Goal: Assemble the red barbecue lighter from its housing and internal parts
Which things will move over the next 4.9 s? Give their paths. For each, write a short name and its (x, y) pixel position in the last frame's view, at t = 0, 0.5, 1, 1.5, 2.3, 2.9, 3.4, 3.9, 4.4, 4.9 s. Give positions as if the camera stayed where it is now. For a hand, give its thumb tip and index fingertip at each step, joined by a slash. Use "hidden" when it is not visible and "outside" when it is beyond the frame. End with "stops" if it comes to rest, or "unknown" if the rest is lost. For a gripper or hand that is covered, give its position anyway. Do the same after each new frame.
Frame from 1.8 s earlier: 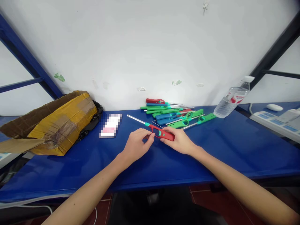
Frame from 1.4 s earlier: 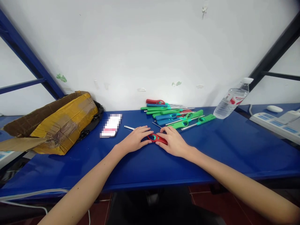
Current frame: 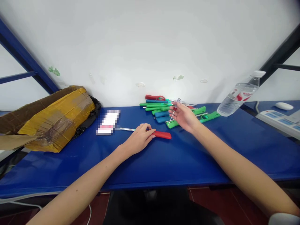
small screwdriver with purple and red handle: (174, 111) (178, 112) (178, 116) (175, 119) (175, 121) (173, 120) (173, 118) (175, 117) (172, 119) (171, 118)
left hand: (154, 136)/(156, 131) (155, 128)/(156, 128) (155, 136)/(157, 129) (157, 136)/(160, 129) (156, 134)/(159, 127) stops
right hand: (176, 101)/(173, 104) (181, 100)/(178, 109) (183, 100)/(181, 115) (176, 108)/(174, 121) (176, 114)/(173, 116) (176, 112)/(175, 115) (175, 105)/(173, 113) (177, 101)/(179, 117) (174, 108)/(171, 114) (171, 103)/(172, 113)

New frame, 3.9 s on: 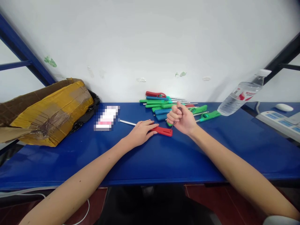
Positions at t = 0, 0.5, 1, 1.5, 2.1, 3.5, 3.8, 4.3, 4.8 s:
right hand: (179, 98)/(180, 114) (176, 105)/(172, 111) (172, 100)/(172, 110) (177, 99)/(174, 111) (172, 100)/(170, 106) (176, 101)/(177, 108) (175, 98)/(172, 109) (176, 98)/(174, 109) (178, 97)/(177, 109)

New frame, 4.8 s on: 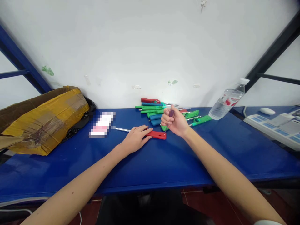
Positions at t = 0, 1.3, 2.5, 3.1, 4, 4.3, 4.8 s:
small screwdriver with purple and red handle: (170, 117) (169, 118) (171, 118) (169, 118) (168, 127) (169, 129) (168, 126)
right hand: (170, 103)/(170, 114) (170, 105)/(172, 113) (174, 104)/(172, 112) (171, 104)/(172, 113) (162, 132)/(169, 134) (165, 133)/(171, 136) (166, 129)/(165, 130)

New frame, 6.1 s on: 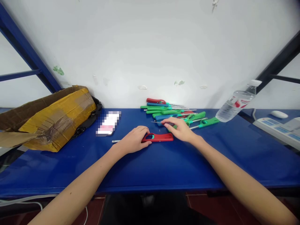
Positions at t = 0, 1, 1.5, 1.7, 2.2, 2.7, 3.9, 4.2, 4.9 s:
small screwdriver with purple and red handle: (164, 124) (160, 127) (156, 126) stops
left hand: (150, 143)/(150, 136) (144, 142)/(145, 135) (145, 142)/(146, 135) (145, 141)/(146, 134) (141, 142)/(141, 138) (134, 138)/(136, 137) (155, 143)/(158, 136) (156, 142)/(157, 139) (157, 143)/(157, 139)
right hand: (165, 125)/(161, 124) (163, 131)/(158, 127) (157, 143)/(156, 138) (157, 141)/(156, 138) (159, 142)/(158, 138) (164, 137)/(162, 134) (160, 142)/(159, 137) stops

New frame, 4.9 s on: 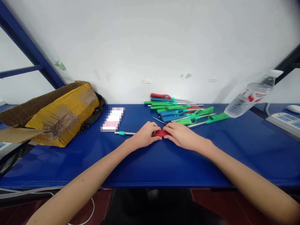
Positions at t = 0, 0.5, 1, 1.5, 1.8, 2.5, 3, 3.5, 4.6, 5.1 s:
red lighter housing half: hidden hidden hidden hidden hidden (158, 131) (165, 124) (166, 124) (169, 120) (167, 119)
left hand: (162, 139)/(161, 135) (152, 140)/(153, 132) (147, 137)/(149, 136) (147, 137)/(148, 136) (148, 137)/(148, 136) (148, 138)/(146, 136) (148, 139)/(148, 137) (148, 140)/(149, 138) (148, 134)/(148, 135) (147, 134)/(149, 133)
right hand: (165, 136)/(165, 134) (166, 136)/(165, 133) (152, 138)/(152, 136) (151, 135)/(150, 137) (152, 135)/(149, 136) (153, 130)/(150, 132) (159, 120)/(160, 121) (160, 120)/(159, 119) (165, 114)/(165, 111) (166, 112)/(169, 107)

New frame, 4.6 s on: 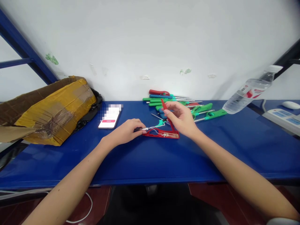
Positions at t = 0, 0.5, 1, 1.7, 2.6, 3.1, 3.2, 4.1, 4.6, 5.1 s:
red lighter housing half: (168, 117) (167, 116) (166, 115) (163, 118) (181, 126) (190, 131) (194, 132) stops
left hand: (147, 131)/(147, 132) (146, 131)/(148, 130) (146, 134)/(150, 128) (156, 130)/(156, 120) (156, 134)/(160, 130) (157, 138)/(158, 129) (157, 138)/(159, 130) (156, 138)/(160, 132) (157, 138)/(161, 133) (156, 137)/(158, 138)
right hand: (164, 111)/(164, 108) (166, 109)/(169, 104) (168, 107)/(166, 102) (161, 112)/(162, 107) (176, 127)/(172, 122) (179, 131)/(172, 123) (175, 133)/(169, 129) (170, 138)/(165, 138) stops

